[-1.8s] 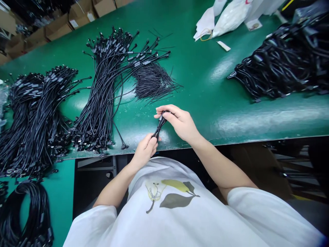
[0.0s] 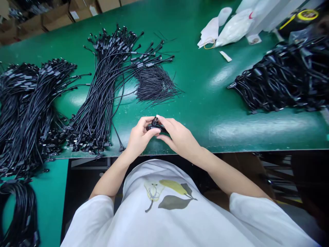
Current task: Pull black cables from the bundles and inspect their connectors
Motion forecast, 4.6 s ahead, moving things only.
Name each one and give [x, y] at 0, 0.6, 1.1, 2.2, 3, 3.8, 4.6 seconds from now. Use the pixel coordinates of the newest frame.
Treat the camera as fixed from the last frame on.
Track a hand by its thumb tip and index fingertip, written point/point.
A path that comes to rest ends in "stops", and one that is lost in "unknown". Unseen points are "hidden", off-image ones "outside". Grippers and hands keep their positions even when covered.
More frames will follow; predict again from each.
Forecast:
black cable with connectors: [156, 126] [162, 133] [159, 130] [158, 129] [164, 127] hidden hidden
left hand: [159, 128]/[156, 119] [157, 135]/[158, 124] [160, 134]/[156, 128] [150, 123]/[154, 121] [157, 132]/[158, 121] [96, 122]/[91, 115] [77, 109]/[79, 112]
right hand: [158, 135]/[155, 116] [160, 140]/[154, 128] [160, 132]/[157, 134] [162, 131]/[159, 121] [173, 127]/[171, 117] [219, 110]/[213, 107] [162, 122]/[160, 123]

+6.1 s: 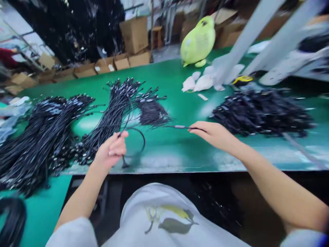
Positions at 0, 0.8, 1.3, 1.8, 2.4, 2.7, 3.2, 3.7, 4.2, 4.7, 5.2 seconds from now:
black cable with connectors: [141, 134] [139, 131] [140, 130] [147, 133] [155, 140] [152, 142] [156, 145] [162, 156] [162, 156] [160, 163] [158, 164]
left hand: [119, 135]/[126, 137] [121, 131]/[129, 129] [118, 132]/[122, 129] [131, 135]/[137, 135] [148, 140]/[155, 150] [142, 142]/[148, 148] [151, 150]/[157, 158] [164, 161]/[164, 165] [162, 154]/[164, 162] [161, 161]/[159, 168] [159, 164]/[158, 171]
right hand: [190, 132]/[188, 134] [192, 137]/[188, 130] [181, 136]/[178, 134] unknown

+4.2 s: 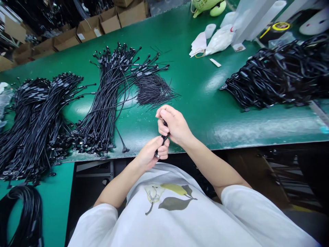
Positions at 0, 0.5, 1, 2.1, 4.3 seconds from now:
black cable with connectors: [164, 139] [161, 144] [159, 145] [159, 124] [162, 129]
left hand: [164, 136]/[166, 145] [162, 143]/[161, 150] [160, 145]/[159, 152] [156, 129]/[156, 121] [166, 144]/[166, 148]
right hand: [162, 108]/[159, 115] [165, 143]/[167, 145] [164, 145]/[166, 146] [159, 134]/[159, 137] [159, 131]/[162, 135]

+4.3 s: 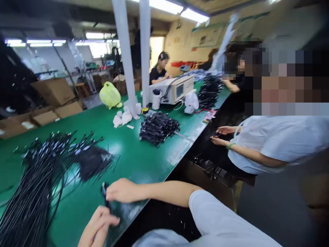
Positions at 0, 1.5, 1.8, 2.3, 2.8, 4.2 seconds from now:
black cable with connectors: [106, 197] [114, 208] [117, 183] [147, 125] hidden hidden
black cable with connectors: hidden hidden hidden hidden [66, 208] [84, 216]
left hand: [110, 213]/[116, 216] [108, 209]/[112, 198] [69, 214]/[67, 200] unknown
right hand: [106, 201]/[111, 202] [116, 212]/[111, 206] [122, 187]/[115, 180] [147, 134]/[145, 126] [116, 165]/[109, 152] [113, 212]/[120, 213]

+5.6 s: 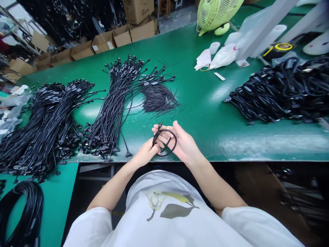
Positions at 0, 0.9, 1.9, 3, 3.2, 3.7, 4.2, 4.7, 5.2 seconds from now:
black cable with connectors: [164, 141] [168, 150] [166, 157] [164, 150] [164, 152] [154, 132] [164, 130] [159, 130] [164, 133]
thin black twist tie: hidden hidden hidden hidden hidden [179, 111] [169, 133] [158, 135] hidden
left hand: [161, 146]/[162, 148] [166, 145]/[173, 156] [169, 155]/[168, 163] [163, 151]/[162, 155] [165, 151]/[164, 159] [154, 136]/[156, 142] [165, 134]/[167, 130] [158, 135]/[162, 134] [163, 142]/[165, 144]
right hand: [173, 118]/[157, 127] [166, 122]/[164, 127] [171, 150]/[175, 153] [168, 149]/[169, 149] [168, 148]/[171, 152] [184, 109]/[183, 108] [172, 134]/[171, 133] [163, 137]/[161, 137] [161, 147]/[162, 145]

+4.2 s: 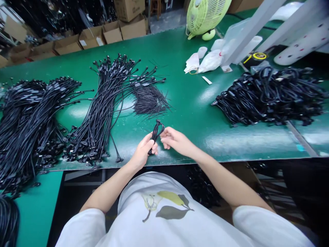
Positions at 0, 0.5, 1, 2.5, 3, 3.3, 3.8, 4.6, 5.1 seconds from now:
black cable with connectors: [155, 135] [150, 135] [155, 137] [147, 141] [157, 139] [146, 156] [149, 146] [153, 151] [140, 140]
thin black twist tie: [160, 137] [149, 140] hidden hidden hidden hidden hidden hidden hidden
left hand: [156, 140]/[158, 134] [149, 140]/[153, 139] [154, 147]/[156, 149] [147, 135]/[150, 138] [155, 155]/[163, 158] [151, 148]/[158, 151] [146, 143]/[155, 154] [154, 159]/[158, 146] [143, 137]/[149, 145]
right hand: [163, 139]/[162, 137] [154, 142]/[152, 142] [152, 153]/[153, 150] [150, 139]/[153, 143] [160, 134]/[164, 143] [150, 156]/[152, 160] [157, 151]/[159, 155] [151, 153]/[161, 158] [153, 147]/[154, 144]

